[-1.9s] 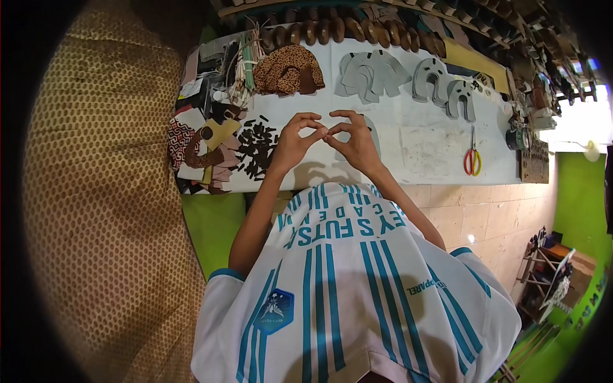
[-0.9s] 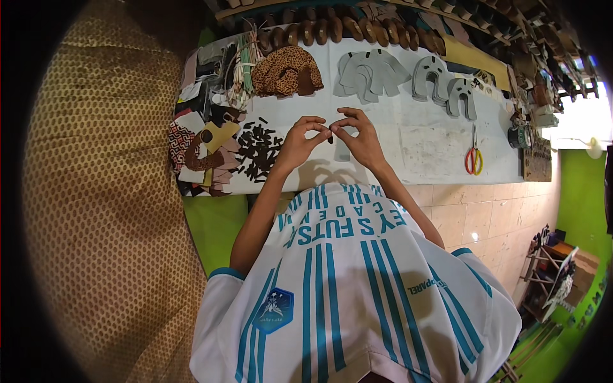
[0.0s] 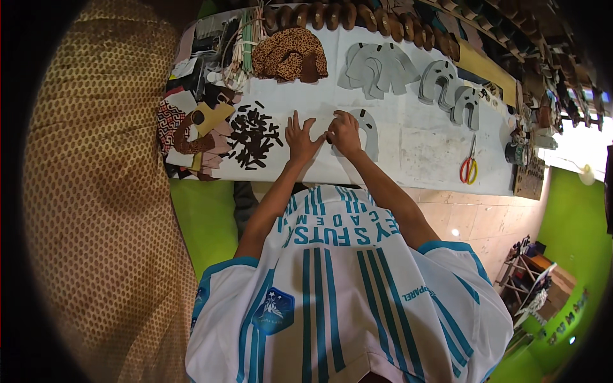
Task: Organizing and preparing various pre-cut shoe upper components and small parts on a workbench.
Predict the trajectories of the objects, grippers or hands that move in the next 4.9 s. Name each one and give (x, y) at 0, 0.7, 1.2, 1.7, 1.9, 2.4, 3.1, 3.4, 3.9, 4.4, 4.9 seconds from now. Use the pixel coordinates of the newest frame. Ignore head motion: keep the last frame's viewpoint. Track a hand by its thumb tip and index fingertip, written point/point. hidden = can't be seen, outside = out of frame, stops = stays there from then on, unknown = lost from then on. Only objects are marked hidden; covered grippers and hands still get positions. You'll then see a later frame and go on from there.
left hand: (324, 138)/(314, 118) (324, 138)/(312, 114) (325, 139)/(312, 113) (326, 137)/(312, 111) (324, 136)/(312, 111) (326, 136)/(306, 101) (328, 143)/(306, 106) (330, 139)/(308, 107) (325, 144)/(306, 104) (320, 137)/(316, 123) (325, 136)/(323, 132)
right hand: (327, 135)/(331, 129) (327, 135)/(332, 106) unknown

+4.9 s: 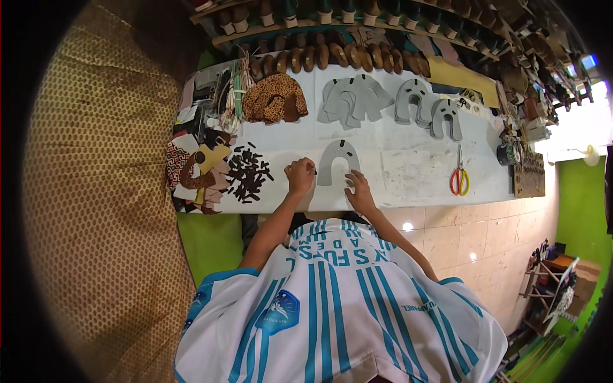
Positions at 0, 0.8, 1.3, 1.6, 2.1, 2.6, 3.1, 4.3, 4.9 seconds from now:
small dark brown strip: (314, 172) (343, 154) (343, 152) (338, 158) (331, 150) (327, 157) (328, 159) hidden hidden
left hand: (312, 170)/(311, 166) (341, 150)/(343, 146) (342, 149)/(345, 149) (340, 155)/(340, 155) (331, 158)/(329, 156) stops
right hand: (347, 191)/(347, 175) (345, 160)/(343, 159) (347, 155)/(344, 155) (341, 163)/(341, 160) (338, 154)/(334, 146) (337, 159)/(332, 146) stops

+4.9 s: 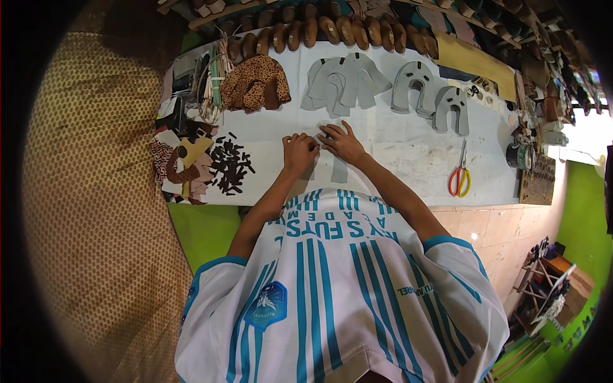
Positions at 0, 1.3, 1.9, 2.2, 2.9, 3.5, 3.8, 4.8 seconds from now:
left hand: (316, 149)/(314, 148) (318, 148)/(316, 141) (318, 147)/(316, 140) (314, 150)/(313, 141) (315, 152)/(312, 146) (315, 144)/(312, 136) (315, 143)/(310, 132) (316, 150)/(314, 139)

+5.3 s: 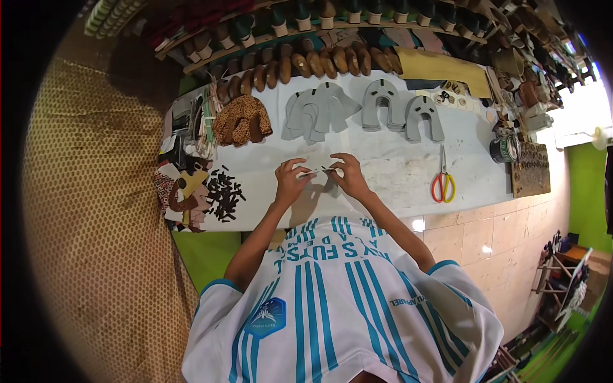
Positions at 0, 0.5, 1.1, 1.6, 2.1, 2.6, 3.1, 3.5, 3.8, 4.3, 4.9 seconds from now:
small dark brown strip: (342, 167) (397, 158) (410, 115) (413, 110) stops
grey U-shaped shoe upper: (321, 171) (407, 149) (420, 109) stops
grey U-shaped shoe upper: (300, 104) (300, 104) (300, 104) (300, 104) (301, 104) (300, 120) (293, 177) (299, 164) stops
left hand: (311, 177)/(309, 174) (392, 161)/(386, 158) (409, 112)/(407, 106) (310, 118)/(306, 107) (300, 115)/(295, 107) (292, 140)/(288, 136) (279, 189)/(274, 184) (302, 191)/(296, 170) (306, 193)/(298, 171) (265, 204)/(260, 191) (233, 181)/(229, 177)
right hand: (330, 175)/(332, 170) (418, 152)/(422, 150) (428, 113)/(430, 113) (368, 130)/(368, 120) (326, 112)/(327, 98) (321, 118)/(324, 114) (314, 180)/(316, 176) (307, 184)/(309, 162) (306, 189)/(309, 166) (307, 185)/(312, 163) (256, 191)/(253, 179)

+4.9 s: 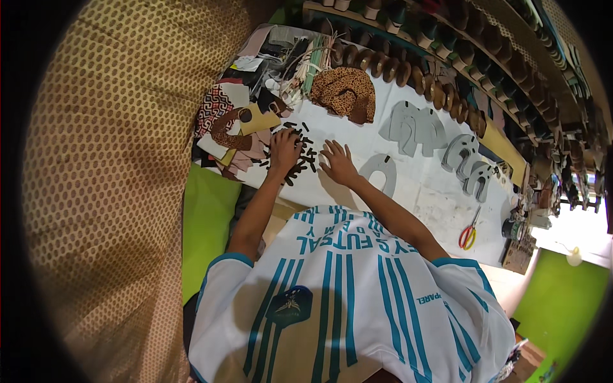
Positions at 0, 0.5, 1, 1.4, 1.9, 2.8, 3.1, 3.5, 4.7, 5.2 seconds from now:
small dark brown strip: hidden (323, 149) (364, 179) (388, 181) (389, 175) stops
left hand: (299, 144)/(297, 137) (316, 150)/(313, 148) (357, 180)/(355, 175) (378, 173)/(383, 168) stops
right hand: (321, 166)/(322, 153) (325, 153)/(326, 144) (364, 182)/(365, 179) (388, 184)/(389, 183) (386, 181)/(389, 177) stops

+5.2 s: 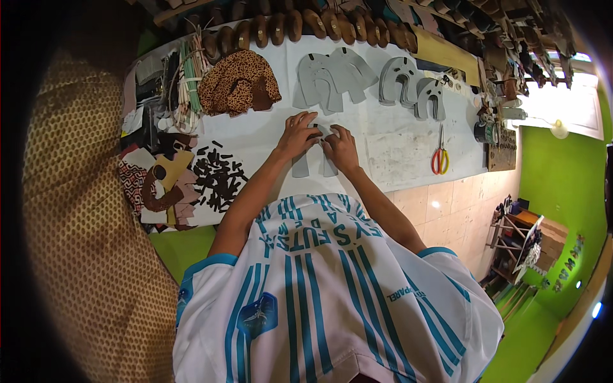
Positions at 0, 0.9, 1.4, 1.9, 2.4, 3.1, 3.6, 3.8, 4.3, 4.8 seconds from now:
left hand: (316, 142)/(318, 134) (315, 143)/(320, 134) (314, 145)/(320, 135) (314, 146)/(320, 136) (304, 183)/(308, 160) (313, 155)/(319, 136) (313, 155)/(317, 135) (310, 156)/(314, 136) (306, 156)/(311, 136) (305, 155)/(311, 137)
right hand: (326, 145)/(327, 141) (323, 144)/(326, 141) (328, 140)/(330, 138) (326, 139)/(328, 136) (324, 139)/(327, 136) (329, 153)/(323, 139) (327, 154)/(323, 136) (326, 156)/(321, 136) (327, 159)/(318, 138) (324, 160)/(314, 138)

